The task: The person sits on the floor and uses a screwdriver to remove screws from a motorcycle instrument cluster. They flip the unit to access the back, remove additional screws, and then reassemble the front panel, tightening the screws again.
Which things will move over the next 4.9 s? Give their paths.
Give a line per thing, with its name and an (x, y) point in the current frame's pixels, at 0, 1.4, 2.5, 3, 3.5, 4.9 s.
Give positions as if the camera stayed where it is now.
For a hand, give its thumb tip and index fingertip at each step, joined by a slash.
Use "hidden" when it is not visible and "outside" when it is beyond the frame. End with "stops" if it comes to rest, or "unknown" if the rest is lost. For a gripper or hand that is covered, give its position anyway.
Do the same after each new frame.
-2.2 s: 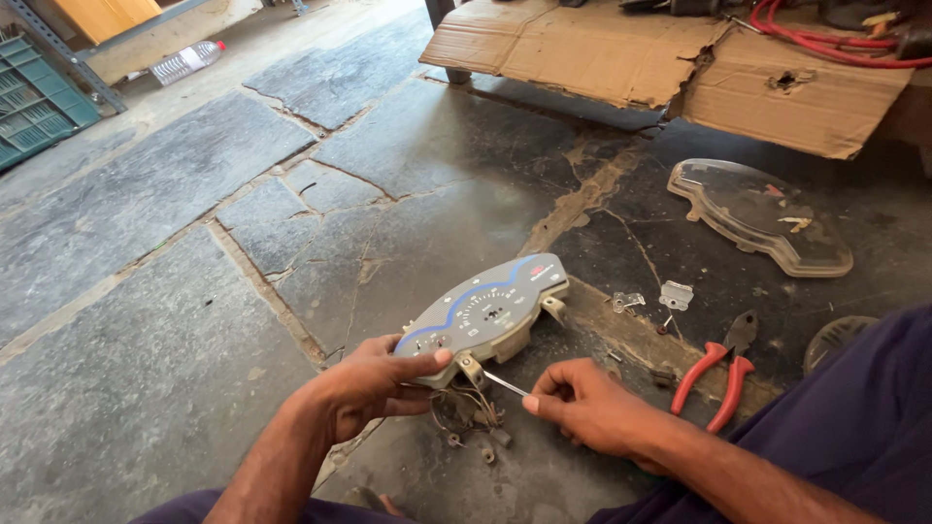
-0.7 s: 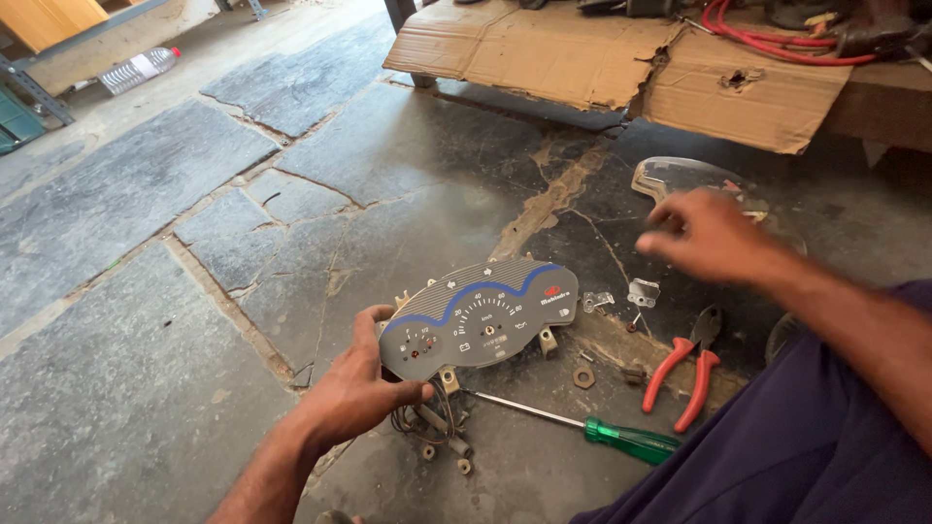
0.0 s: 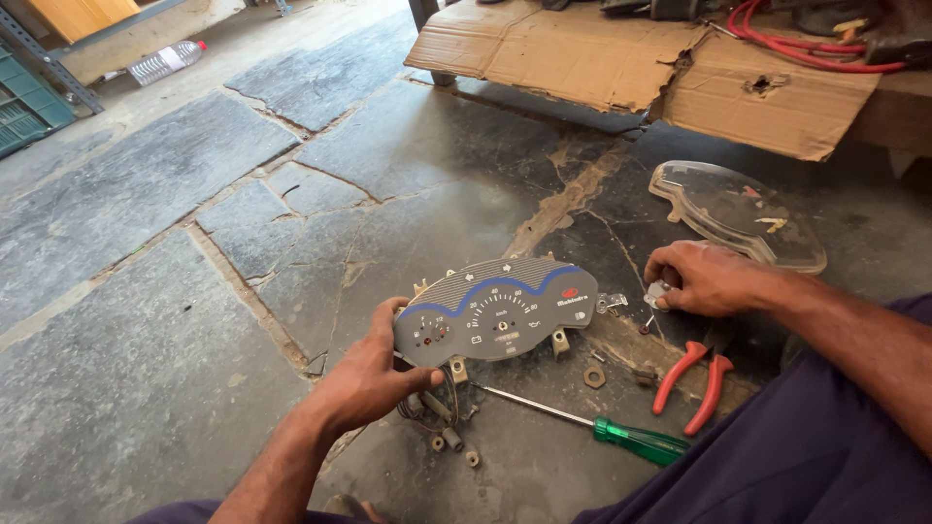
grey instrument cluster with blue stripe: (497, 313) (494, 308) (491, 304) (486, 305) (484, 306) (490, 295)
green-handled screwdriver: (603, 429) (605, 430) (504, 312) (473, 317) (451, 300) (430, 244)
left hand: (444, 378)/(403, 300) (455, 374)/(404, 316) (447, 339)/(418, 311) (447, 341)/(416, 310) (457, 367)/(417, 302) (458, 366)/(417, 294)
right hand: (658, 307)/(651, 284) (625, 441)/(600, 414) (520, 307)/(557, 263) (470, 310)/(507, 264) (427, 294)/(489, 273) (388, 230)/(437, 199)

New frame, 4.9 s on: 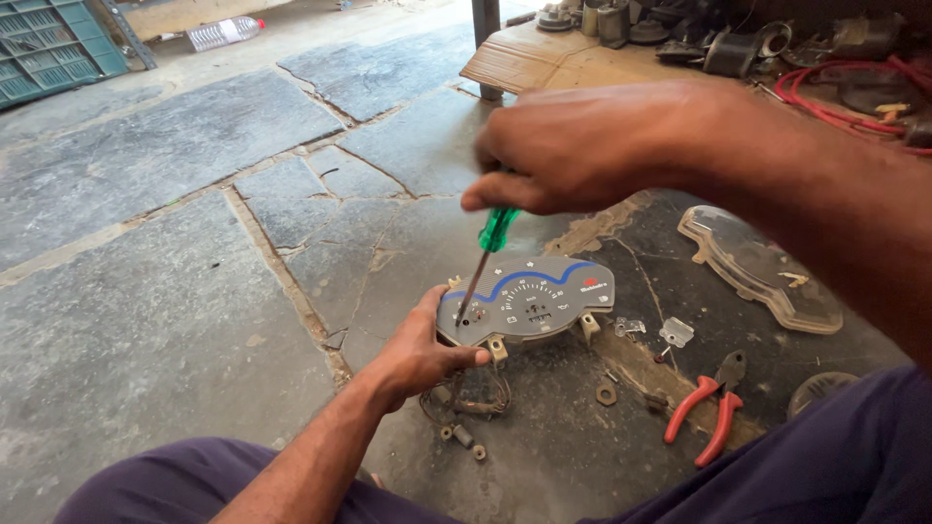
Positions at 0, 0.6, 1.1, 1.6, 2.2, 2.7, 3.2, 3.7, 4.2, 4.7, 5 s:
green-handled screwdriver: (492, 239) (470, 244) (461, 241) (470, 243) (482, 238) (477, 240) (487, 240) (488, 236) (490, 233) (508, 230) (506, 225)
left hand: (489, 360)/(456, 288) (488, 361)/(460, 287) (485, 361)/(459, 289) (489, 359)/(459, 288) (486, 361)/(457, 292) (476, 355)/(452, 290) (444, 331)/(454, 288) (444, 327)/(447, 289) (444, 321)/(444, 291) (445, 321)/(461, 307) (451, 321)/(459, 309)
right hand: (470, 216)/(513, 198) (433, 245)/(428, 197) (431, 242)/(419, 195) (454, 245)/(459, 238) (464, 210)/(498, 198) (457, 220)/(488, 203) (466, 203)/(506, 192) (461, 229)/(459, 191) (477, 225)/(480, 194) (503, 213)/(514, 187) (488, 215)/(506, 189)

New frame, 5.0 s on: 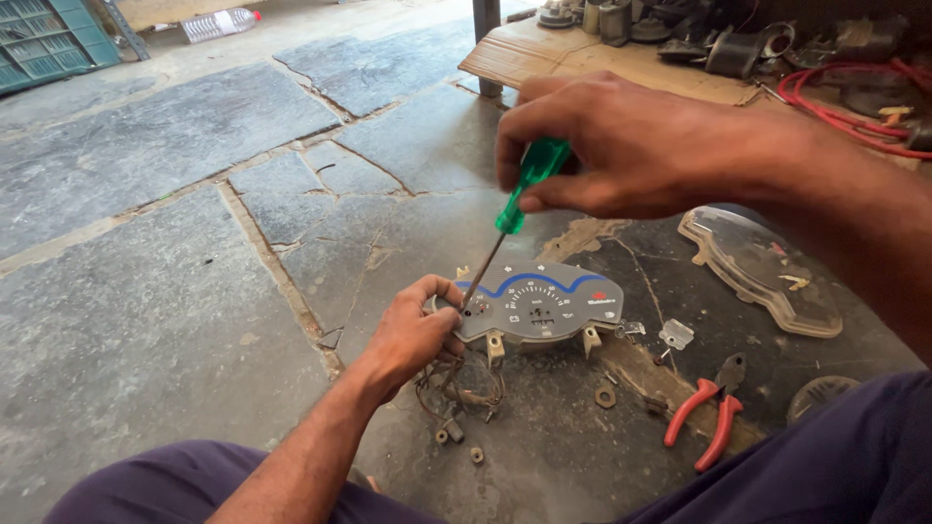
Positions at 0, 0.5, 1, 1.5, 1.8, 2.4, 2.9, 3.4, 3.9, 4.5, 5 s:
grey instrument cluster with blue stripe: (536, 303) (528, 310) (539, 309) (541, 316) (545, 313) (542, 310) (555, 308) (553, 311) (560, 303) stops
green-handled screwdriver: (510, 221) (621, 368) (586, 449) (583, 448) (585, 446) (578, 439) stops
left hand: (451, 318)/(459, 305) (451, 318)/(453, 316) (449, 321)/(448, 304) (459, 326)/(449, 319) (462, 326)/(448, 312) (449, 319)/(440, 311) (463, 321)/(462, 310) (469, 323)/(461, 317) (476, 323)/(470, 307) stops
right hand: (492, 210)/(510, 184) (627, 331)/(623, 328) (599, 442)/(592, 428) (594, 448)/(590, 429) (600, 446)/(598, 425) (594, 442)/(592, 420) (593, 441)/(592, 422) (597, 444)/(597, 426) (591, 439)/(593, 418) stops

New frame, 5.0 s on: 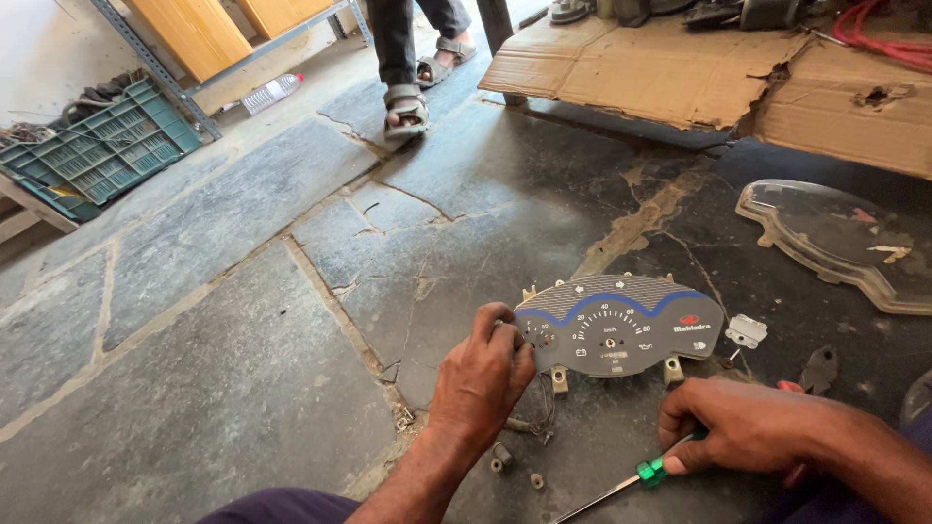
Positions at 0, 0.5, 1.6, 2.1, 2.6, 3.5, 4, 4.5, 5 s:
grey instrument cluster with blue stripe: (613, 327) (615, 330) (606, 347) (605, 342) (609, 339) (611, 338) (610, 343) (609, 339) (607, 334)
green-handled screwdriver: (651, 472) (653, 471) (682, 421) (633, 361) (622, 370) (591, 316) (573, 323) (595, 320) (553, 310)
left hand: (529, 350)/(515, 343) (523, 343)/(509, 339) (566, 397)/(512, 324) (571, 382)/(524, 335) (575, 379)/(531, 339) (574, 375)/(529, 327) (574, 379)/(535, 326) (577, 375)/(534, 320) (568, 373)/(534, 326)
right hand: (668, 471)/(675, 449) (677, 475)/(676, 450) (695, 393)/(699, 377) (662, 368)/(701, 302) (655, 384)/(688, 330) (581, 287)/(641, 273) (588, 337)/(571, 312) (598, 319)/(631, 296) (531, 301)/(527, 245)

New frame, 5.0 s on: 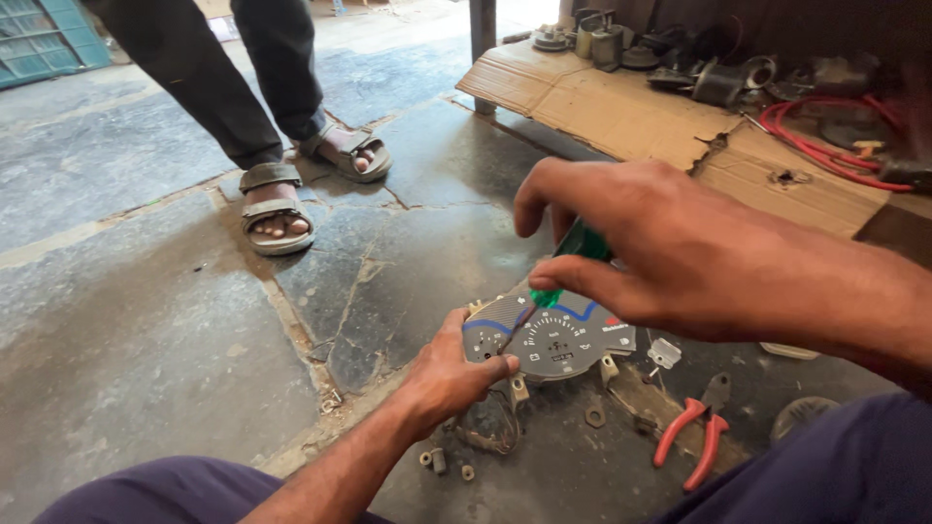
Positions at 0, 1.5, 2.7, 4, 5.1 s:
green-handled screwdriver: (545, 293) (538, 283) (543, 274) (538, 259) (558, 265)
left hand: (512, 366)/(479, 320) (505, 366)/(468, 322) (502, 355)/(446, 303) (499, 360)/(459, 305) (503, 359)/(459, 303)
right hand: (530, 279)/(526, 228) (554, 273)/(594, 263) (574, 250)/(599, 230) (555, 225)/(575, 208) (580, 220)/(600, 218)

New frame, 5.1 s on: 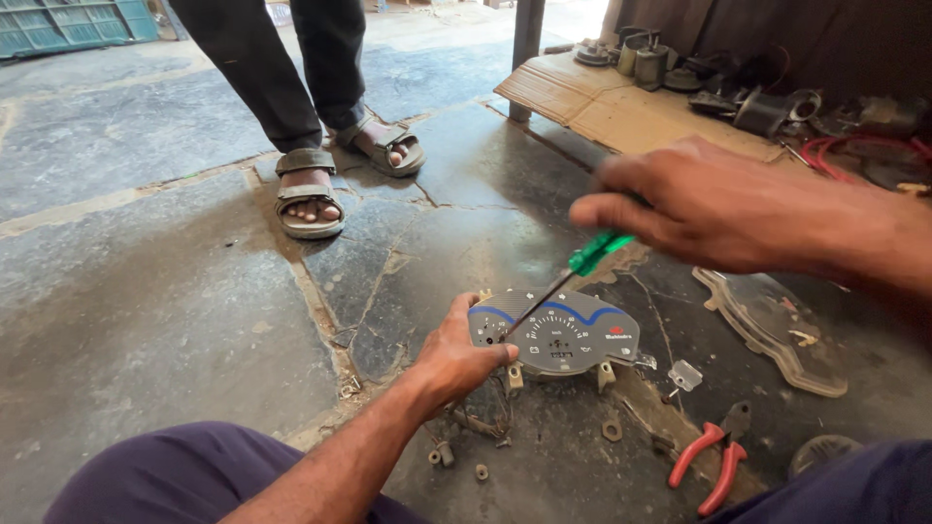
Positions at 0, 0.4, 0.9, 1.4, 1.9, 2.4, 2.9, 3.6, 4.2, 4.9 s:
grey instrument cluster with blue stripe: (553, 333) (552, 330) (544, 326) (532, 330) (544, 338) stops
green-handled screwdriver: (584, 262) (620, 278) (618, 485) (618, 496) (618, 496) (618, 496) (618, 496) (618, 496) (618, 496) hidden
left hand: (514, 353)/(476, 296) (510, 352)/(471, 293) (502, 360)/(460, 299) (507, 365)/(475, 309) (514, 370)/(472, 302) (510, 371)/(471, 302) (513, 368)/(478, 308) (514, 369)/(461, 295) stops
right hand: (608, 223)/(627, 224) (665, 275)/(657, 249) (643, 497)/(629, 458) (509, 344)/(503, 330) (517, 342)/(512, 334) (521, 338)/(512, 338) (510, 343)/(511, 332) (515, 344)/(511, 336) (510, 342)/(504, 333) (506, 343)/(503, 330)

